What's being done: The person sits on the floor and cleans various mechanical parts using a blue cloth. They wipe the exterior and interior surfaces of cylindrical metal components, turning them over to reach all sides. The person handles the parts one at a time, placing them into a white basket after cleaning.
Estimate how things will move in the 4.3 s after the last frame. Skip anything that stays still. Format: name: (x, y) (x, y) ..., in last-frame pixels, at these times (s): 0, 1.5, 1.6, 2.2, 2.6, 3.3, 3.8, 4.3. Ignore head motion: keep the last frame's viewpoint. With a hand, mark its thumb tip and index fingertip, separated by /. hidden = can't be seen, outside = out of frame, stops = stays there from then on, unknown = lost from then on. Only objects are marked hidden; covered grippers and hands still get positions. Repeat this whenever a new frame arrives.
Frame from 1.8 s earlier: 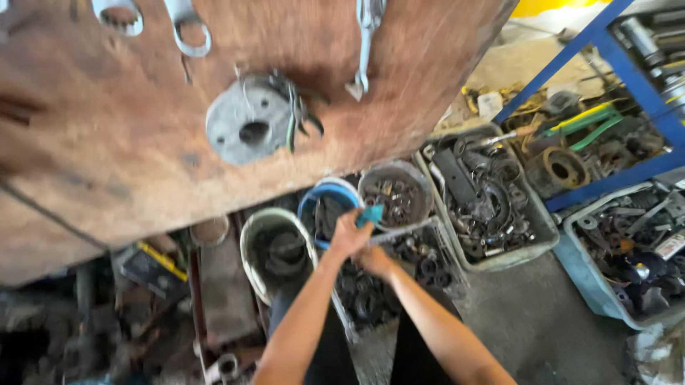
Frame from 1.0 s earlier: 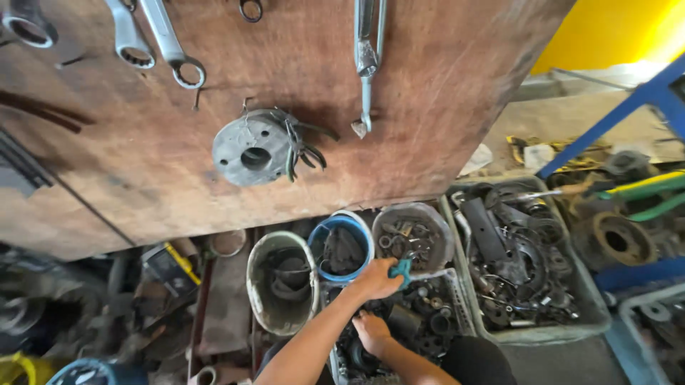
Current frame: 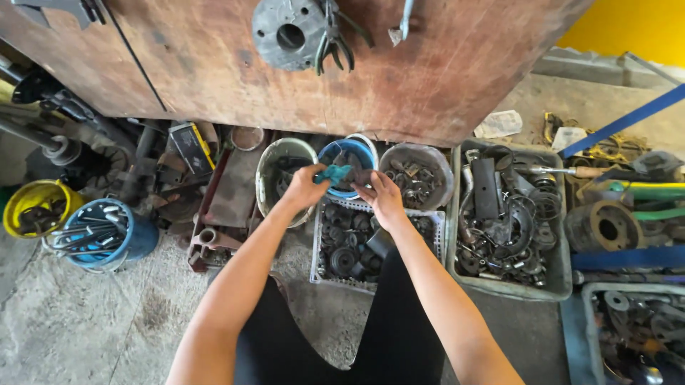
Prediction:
blue cloth: (334, 174) (377, 167) (367, 164) (350, 157) (354, 158) (377, 151) (371, 165) (364, 173)
small rusty cylindrical metal bushing: (362, 178) (353, 160) (351, 160) hidden hidden (367, 160) (364, 160) (361, 159)
left hand: (329, 182)/(326, 171) (340, 143)/(362, 160) (339, 148)/(358, 155) (336, 148)/(357, 148) (352, 150)/(365, 151) (363, 142)/(379, 143) (360, 161)/(372, 151) (347, 154)/(362, 149)
right hand: (374, 175)/(365, 173) (371, 169)/(383, 157) (366, 170)/(371, 158) (360, 162)/(359, 151) (361, 164)/(359, 153) (386, 163)/(383, 153) (379, 180)/(372, 171) (372, 191)/(366, 181)

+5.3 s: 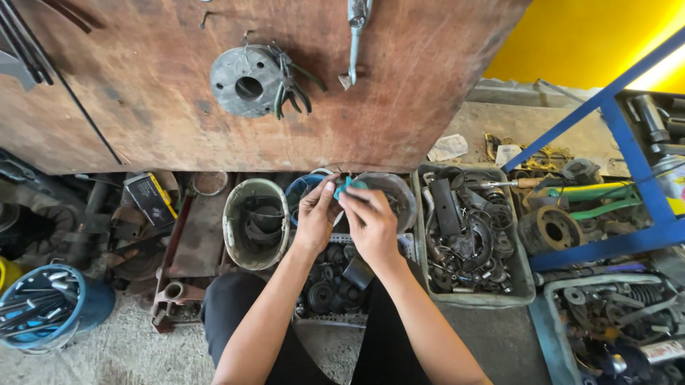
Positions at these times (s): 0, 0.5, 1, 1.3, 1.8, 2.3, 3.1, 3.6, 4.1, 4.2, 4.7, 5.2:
blue cloth: (349, 188) (350, 195) (351, 194) (348, 183) (353, 187) (354, 193) (366, 193) (362, 201) (364, 202) (365, 202) (365, 209) (363, 207)
small rusty cylindrical metal bushing: (337, 184) (341, 184) (337, 187) hidden hidden hidden (347, 193) (349, 189) (352, 189) (352, 190) (354, 194) hidden
left hand: (331, 189)/(340, 177) (332, 188)/(340, 174) (326, 187)/(333, 172) (335, 189)/(341, 173) (336, 189)/(343, 175) (338, 191)/(344, 174) (338, 191)/(345, 181) (339, 190)/(346, 175) (341, 192)/(348, 179) (343, 193)/(350, 180) (349, 195)/(356, 180) (350, 195)/(356, 180)
right hand: (343, 202)/(343, 192) (345, 205)/(343, 197) (340, 214)/(336, 205) (341, 201)/(344, 186) (351, 201)/(348, 191) (356, 213)/(346, 200) (363, 202)/(366, 188) (359, 202)/(360, 189) (365, 207)/(366, 191) (362, 206)/(364, 191) (366, 210)/(367, 201) (368, 213)/(361, 199)

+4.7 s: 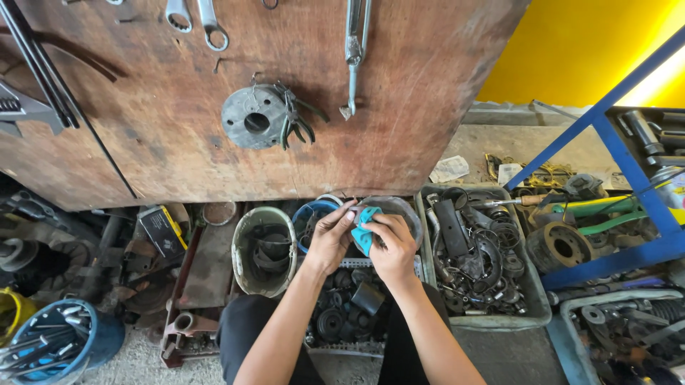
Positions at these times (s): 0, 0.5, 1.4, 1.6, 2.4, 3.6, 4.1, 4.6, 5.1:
blue cloth: (365, 228) (363, 227) (367, 214) (364, 215) (366, 204) (355, 200) (354, 201) (357, 211) (372, 209)
left hand: (349, 216)/(356, 202) (351, 216)/(356, 202) (351, 215)/(357, 203) (351, 214)/(357, 200) (358, 222)/(354, 195) (357, 226)/(347, 202) (357, 227)/(347, 206) (354, 223)/(346, 194) (365, 231)/(357, 203)
right hand: (366, 229)/(366, 221) (368, 232)/(361, 218) (369, 225)/(369, 215) (363, 224)/(364, 216) (366, 208)/(368, 199) (351, 208)/(353, 192) (357, 209)/(353, 198) (360, 219)/(362, 207) (372, 213)/(371, 201)

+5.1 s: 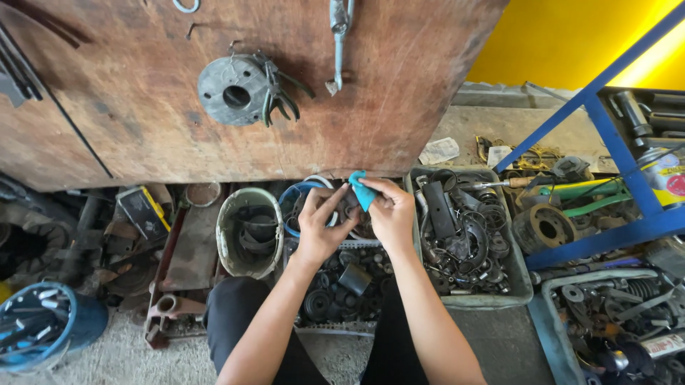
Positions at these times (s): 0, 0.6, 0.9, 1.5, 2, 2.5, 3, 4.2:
blue cloth: (362, 189) (361, 199) (361, 198) (360, 206) (358, 205) (364, 199) (362, 205) (366, 198)
small rusty cylindrical metal bushing: (350, 199) (343, 196) (340, 192) (341, 188) (338, 192) hidden hidden (351, 199)
left hand: (355, 211)/(346, 183) (352, 207)/(326, 172) (345, 203)/(335, 177) (342, 201)/(335, 181) (344, 207)/(333, 181) (353, 210)/(349, 189) stops
right hand: (362, 193)/(361, 180) (364, 203)/(359, 188) (366, 204)/(358, 186) (369, 218)/(357, 197) (363, 216)/(355, 197) (364, 203)/(362, 193) (361, 206)/(363, 190) (367, 202)/(368, 192)

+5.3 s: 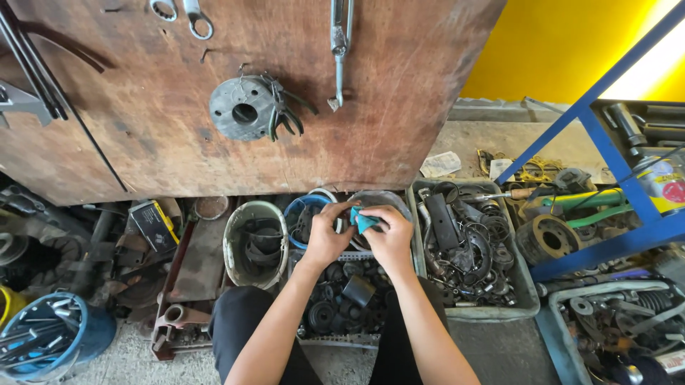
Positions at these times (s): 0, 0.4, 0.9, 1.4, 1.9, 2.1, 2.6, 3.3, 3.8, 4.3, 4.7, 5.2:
blue cloth: (362, 220) (369, 213) (365, 218) (371, 214) (365, 221) (370, 217) (378, 214) (379, 213) (359, 214) (360, 218) (355, 221) (368, 216)
small rusty cylindrical metal bushing: (347, 215) (353, 215) (351, 216) (355, 215) (353, 212) (356, 212) (359, 213) (361, 214) (346, 210) (344, 208) (343, 203) (350, 207)
left hand: (354, 226)/(356, 201) (356, 224)/(355, 204) (352, 224)/(353, 200) (360, 224)/(356, 203) (360, 224)/(353, 205) (361, 224)/(356, 204) (363, 225)/(359, 201) (366, 226)/(359, 206) (351, 220)/(351, 196) (347, 218)/(345, 195) (343, 212)/(339, 191) (352, 219)/(347, 195)
right hand: (359, 221)/(361, 211) (370, 214)/(369, 207) (364, 221)/(367, 213) (372, 215)/(371, 209) (372, 218)/(363, 218) (372, 217)/(362, 215) (377, 216)/(378, 209) (379, 217)/(368, 215) (368, 226)/(365, 207) (369, 225)/(363, 207) (366, 227)/(359, 210) (370, 222)/(369, 205)

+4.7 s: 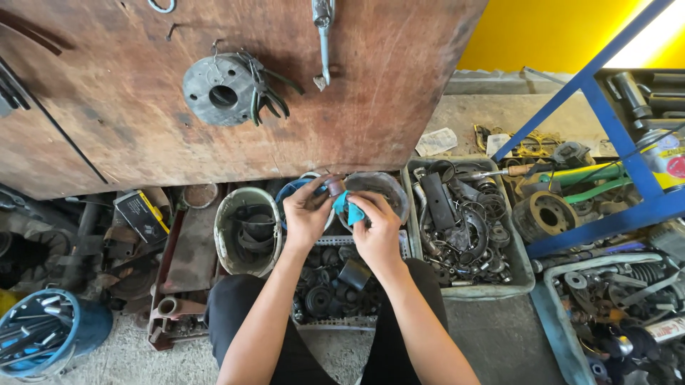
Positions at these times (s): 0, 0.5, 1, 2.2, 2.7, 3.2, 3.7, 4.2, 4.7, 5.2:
blue cloth: (348, 206) (361, 200) (362, 196) (369, 217) (375, 203) (365, 201) (349, 206) (359, 201) (343, 207) (334, 203)
small rusty cylindrical metal bushing: (335, 187) (342, 191) (345, 197) (348, 224) (352, 202) (351, 206) (343, 209) (340, 203) (329, 201) (325, 201)
left hand: (335, 196)/(330, 174) (345, 204)/(339, 179) (352, 209)/(348, 180) (342, 224)/(349, 231) (358, 214)/(359, 196) (340, 195)/(366, 197) (338, 201)/(358, 204) (331, 195)/(348, 208) (318, 191)/(338, 192) (318, 191)/(337, 191)
right hand: (359, 212)/(352, 195) (363, 206)/(362, 189) (361, 200)/(361, 187) (364, 215)/(358, 206) (375, 201)/(377, 191) (364, 199)/(366, 189) (353, 208)/(346, 193) (362, 200)/(361, 190) (342, 215)/(339, 204) (338, 209)/(334, 197)

